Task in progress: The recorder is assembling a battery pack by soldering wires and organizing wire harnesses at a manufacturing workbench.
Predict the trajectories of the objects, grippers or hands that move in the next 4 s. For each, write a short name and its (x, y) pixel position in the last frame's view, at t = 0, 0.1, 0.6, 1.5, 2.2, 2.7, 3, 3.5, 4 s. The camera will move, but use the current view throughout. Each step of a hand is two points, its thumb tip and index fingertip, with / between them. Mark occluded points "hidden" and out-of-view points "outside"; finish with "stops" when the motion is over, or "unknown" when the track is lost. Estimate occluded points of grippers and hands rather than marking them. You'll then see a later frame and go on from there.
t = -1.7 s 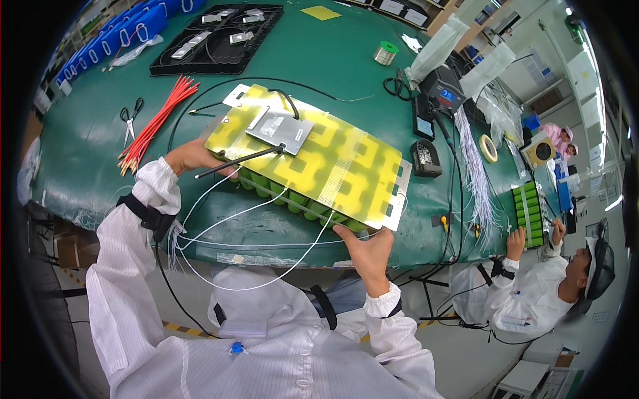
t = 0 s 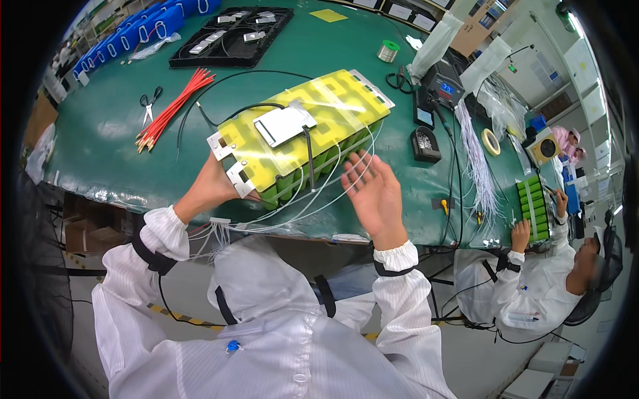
white wire harness: (260, 223) (277, 233) (325, 232) (340, 234) stops
left hand: (259, 199)/(242, 136) (274, 204)/(251, 142) (269, 206)/(241, 167) (240, 203)/(235, 171) (237, 196)/(231, 171) (226, 189)/(222, 169) stops
right hand: (379, 157)/(363, 153) (382, 168)/(368, 163) (405, 201)/(399, 186) (386, 119)/(384, 123) (381, 121)/(377, 128) (373, 120)/(368, 128) (370, 118)/(362, 125) (397, 105)/(396, 103) (357, 148)/(350, 154)

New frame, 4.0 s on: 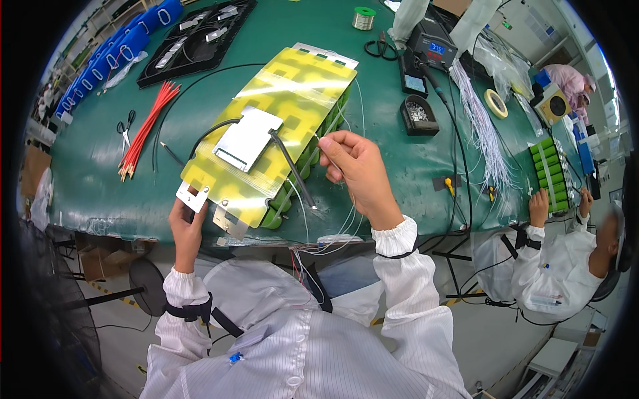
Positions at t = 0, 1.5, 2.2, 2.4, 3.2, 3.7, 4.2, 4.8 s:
yellow and green battery pack: (274, 135) (274, 135) (275, 141) (273, 140) (267, 145) (274, 151) (264, 134) (280, 135)
white wire harness: (324, 241) (341, 188) stops
left hand: (203, 205)/(195, 186) (210, 215)/(197, 166) (238, 209)/(228, 167) (239, 209)/(223, 166) (244, 219)/(221, 160) (254, 245)/(239, 187) (187, 219)/(188, 175) (275, 58)/(291, 48)
right hand: (323, 141)/(319, 149) (304, 210)/(329, 185) (255, 222)/(312, 169) (256, 224)/(306, 173) (248, 232)/(321, 152) (249, 236)/(312, 167) (381, 189)/(384, 154) (344, 85)/(359, 69)

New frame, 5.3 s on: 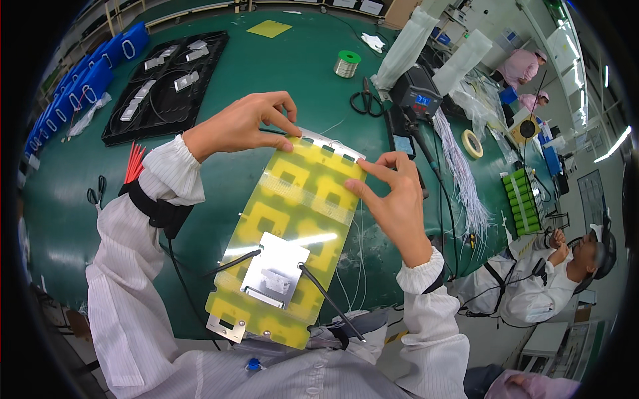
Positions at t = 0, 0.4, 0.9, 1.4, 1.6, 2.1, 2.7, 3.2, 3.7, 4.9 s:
yellow and green battery pack: (290, 237) (292, 240) (291, 243) (294, 245) (286, 243) (285, 248) (282, 229) (277, 226) (261, 210) (286, 266)
white wire harness: (351, 279) (351, 279) (351, 279) (351, 279) (351, 279) (351, 279) (351, 279) (351, 279) (351, 279) (319, 350)
left hand: (289, 152)/(298, 135) (293, 152)/(297, 138) (308, 152)/(312, 141) (319, 151)/(317, 146) (311, 146)/(310, 141) (195, 244)/(205, 216) (267, 126)/(280, 140) (256, 127)/(275, 140) (192, 152)/(214, 149) (268, 369)/(266, 356)
right hand: (353, 185)/(368, 164) (352, 185)/(367, 165) (349, 175)/(359, 155) (345, 169)/(347, 157) (342, 167)/(343, 156) (346, 309)/(365, 274) (285, 331)/(333, 291) (313, 322)/(341, 290) (356, 330)/(371, 317) (315, 353)/(311, 347)

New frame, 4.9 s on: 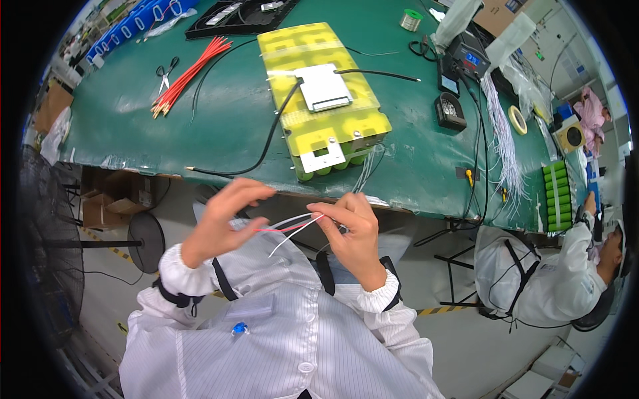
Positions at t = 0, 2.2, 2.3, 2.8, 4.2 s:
white wire harness: (324, 211) (332, 218) (330, 212) (331, 213) (296, 197)
left hand: (260, 220)/(267, 189) (317, 313)/(330, 310) (314, 322)/(329, 317) (285, 321)/(297, 312) (266, 177)/(285, 181)
right hand: (319, 218)/(317, 204) (323, 262)/(321, 251) (319, 261)/(317, 250) (355, 247)/(363, 226) (316, 203)/(309, 183)

